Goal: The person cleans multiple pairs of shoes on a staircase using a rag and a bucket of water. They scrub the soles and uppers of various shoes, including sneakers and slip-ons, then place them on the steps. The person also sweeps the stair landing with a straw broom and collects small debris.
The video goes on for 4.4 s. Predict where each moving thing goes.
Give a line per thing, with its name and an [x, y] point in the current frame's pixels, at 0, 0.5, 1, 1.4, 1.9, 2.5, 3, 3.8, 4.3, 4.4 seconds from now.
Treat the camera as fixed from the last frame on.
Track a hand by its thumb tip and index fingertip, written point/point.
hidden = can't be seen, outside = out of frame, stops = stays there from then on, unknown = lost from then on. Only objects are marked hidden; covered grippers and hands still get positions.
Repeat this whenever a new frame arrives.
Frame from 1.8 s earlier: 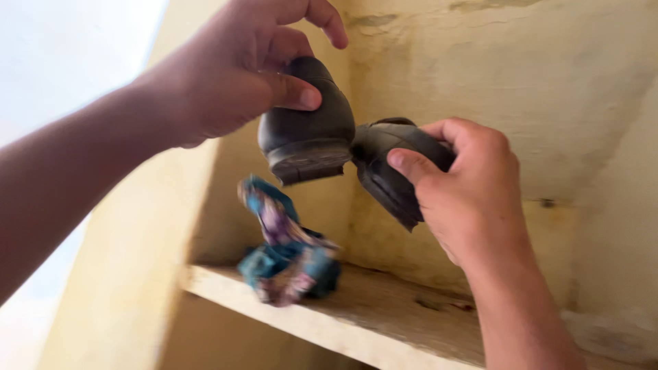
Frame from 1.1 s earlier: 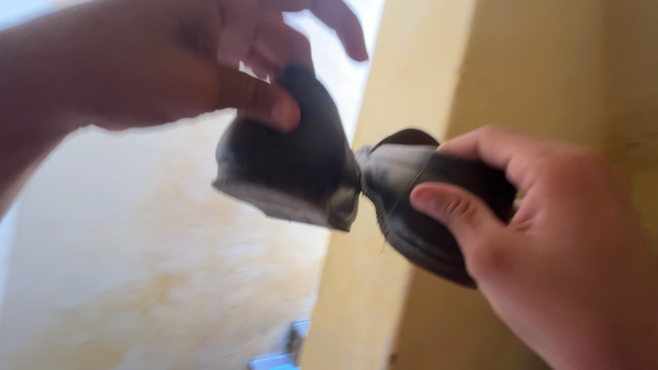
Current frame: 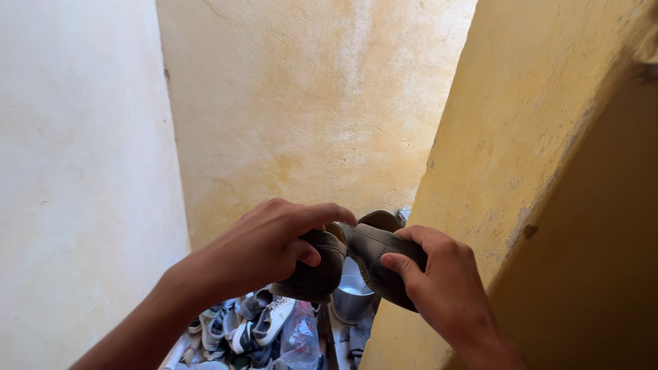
grey loafer: [311, 264] [333, 222] [354, 187] [381, 201] [426, 212] [438, 230] [437, 215] hidden hidden hidden
grey loafer: [383, 257] [367, 236] [380, 224] [409, 240] [441, 221] [452, 250] [448, 211] hidden hidden hidden
left hand: [311, 257]/[352, 220] [333, 213]/[360, 197] [347, 188]/[362, 185] [372, 204]/[377, 202] [419, 214]/[424, 211] [419, 251]/[436, 244] [432, 226]/[438, 233] [448, 95]/[461, 75] [434, 16]/outside [449, 2]/outside
right hand: [383, 253]/[394, 238] [367, 236]/[376, 222] [377, 228]/[387, 229] [403, 242]/[409, 245] [432, 223]/[442, 224] [436, 262]/[447, 257] [456, 204]/[455, 216] [449, 93]/[458, 80] [458, 2]/outside outside

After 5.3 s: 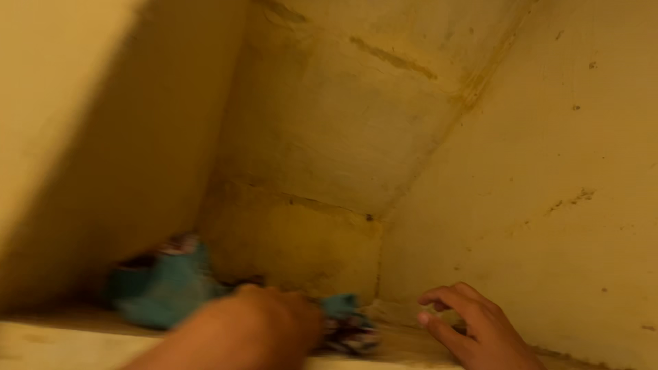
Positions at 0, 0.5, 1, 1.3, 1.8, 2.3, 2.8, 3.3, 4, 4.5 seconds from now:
teal floral cloth: [195, 293] [354, 315] [326, 323] [312, 324] [418, 278] stops
small clay lamp: hidden hidden hidden [502, 333] [494, 335] [461, 312] [425, 309] [421, 296] hidden hidden
left hand: outside/[285, 326] [329, 343]/[281, 337] [297, 325]/[261, 319] [277, 333]/[270, 303] [432, 281]/[432, 271] [437, 303]/[442, 283] [422, 313]/[418, 309] [415, 322]/[413, 308] [389, 300]/[391, 304] [387, 301]/[386, 303]
right hand: [423, 308]/[423, 300] [472, 332]/[464, 315] [474, 345]/[464, 310] [479, 303]/[471, 294] [499, 338]/[476, 327] [473, 306]/[455, 294] [462, 308]/[448, 302] [475, 336]/[459, 329] [455, 317]/[456, 319] [466, 327]/[452, 322]

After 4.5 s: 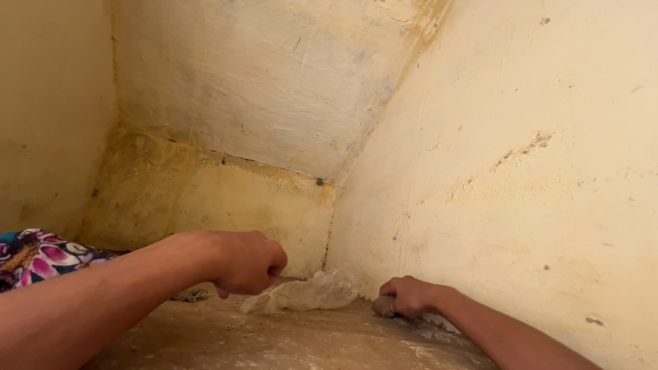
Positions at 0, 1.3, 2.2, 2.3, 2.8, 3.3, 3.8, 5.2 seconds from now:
small clay lamp: hidden [255, 290] [274, 280] [273, 271] [207, 270] hidden hidden hidden
small clay lamp: hidden [355, 287] [348, 333] [346, 334] [329, 294] outside hidden hidden
small clay lamp: [385, 306] [315, 323] [315, 320] [312, 322] [301, 284] outside hidden hidden
left hand: [252, 281]/[254, 283] [262, 287]/[281, 301] [284, 279]/[283, 260] [282, 272]/[278, 257] [203, 245]/[214, 259] unknown
right hand: [394, 307]/[382, 301] [370, 296]/[362, 295] [342, 324]/[324, 325] [342, 325]/[322, 329] [321, 280]/[306, 279] outside unknown

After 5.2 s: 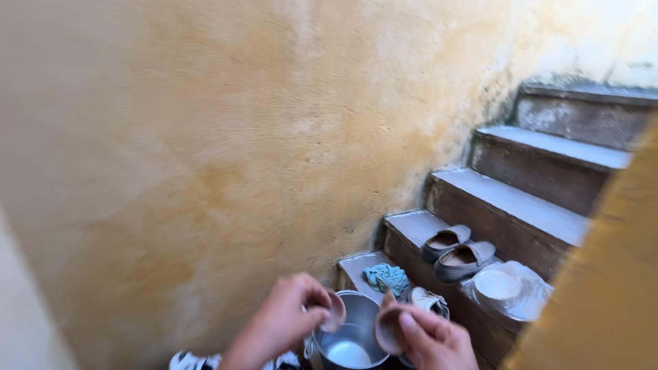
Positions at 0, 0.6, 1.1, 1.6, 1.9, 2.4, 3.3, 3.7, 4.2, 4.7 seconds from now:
small clay lamp: [330, 310] outside outside outside outside outside outside outside hidden hidden
small clay lamp: [393, 330] outside outside outside outside outside outside outside hidden hidden
small clay lamp: [389, 302] outside outside outside outside outside outside outside hidden hidden
dark grey rag: hidden [384, 355] [384, 355] outside outside outside outside outside outside hidden
left hand: [325, 313]/[327, 305] outside outside outside outside outside outside outside [416, 327]/[427, 322] [623, 232]/outside
right hand: [406, 318]/[394, 308] outside outside outside outside outside outside outside [430, 341]/[428, 317] outside

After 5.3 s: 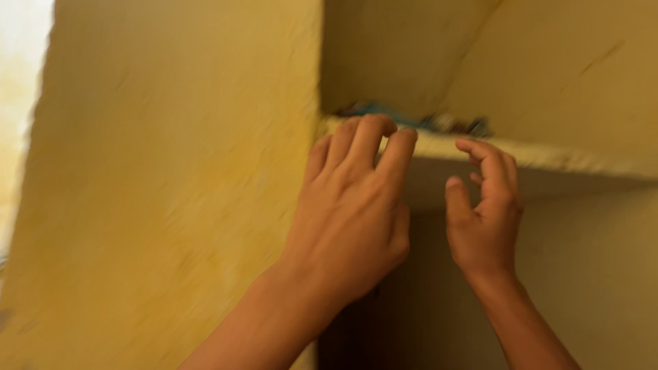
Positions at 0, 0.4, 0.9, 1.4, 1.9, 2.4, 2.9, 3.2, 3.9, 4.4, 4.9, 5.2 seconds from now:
teal floral cloth: [411, 119] [411, 119] [411, 119] [411, 119] [444, 74] [513, 61] [628, 105] outside outside outside hidden hidden
small clear plastic bag: hidden hidden hidden [547, 119] [547, 119] [547, 119] [547, 119] [547, 119] [539, 43] outside outside outside
left hand: [385, 199]/[404, 140] [422, 124]/[431, 82] [410, 132]/[413, 83] [383, 159]/[364, 134] [409, 123]/[397, 113] [433, 95]/[428, 90] [447, 108]/[444, 111] [456, 107]/[452, 111] [487, 86]/[460, 37] [489, 31]/[485, 11] outside [389, 1]/[372, 43]
right hand: [459, 184]/[461, 147] [556, 134]/[551, 90] [540, 148]/[524, 120] [482, 166]/[477, 162] [449, 102]/[407, 107] [510, 58]/[494, 53] [563, 125]/[557, 129] [514, 151]/[481, 139] [474, 65]/[463, 67] [507, 85]/[476, 81] [493, 46]/[461, 52] [484, 18]/[438, 24]

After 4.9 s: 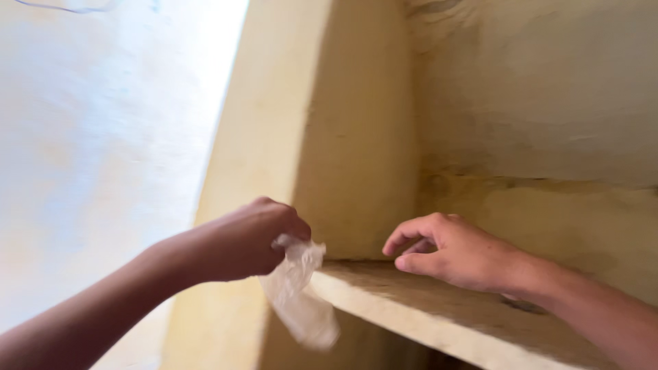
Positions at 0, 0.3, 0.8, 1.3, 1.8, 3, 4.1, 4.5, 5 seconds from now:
small clear plastic bag: [299, 293] [181, 343] outside hidden hidden hidden hidden hidden hidden
left hand: [274, 251]/[299, 250] [169, 321]/[208, 308] outside outside outside outside unknown
right hand: [394, 264]/[388, 252] [283, 291]/[279, 277] outside outside outside outside outside outside outside

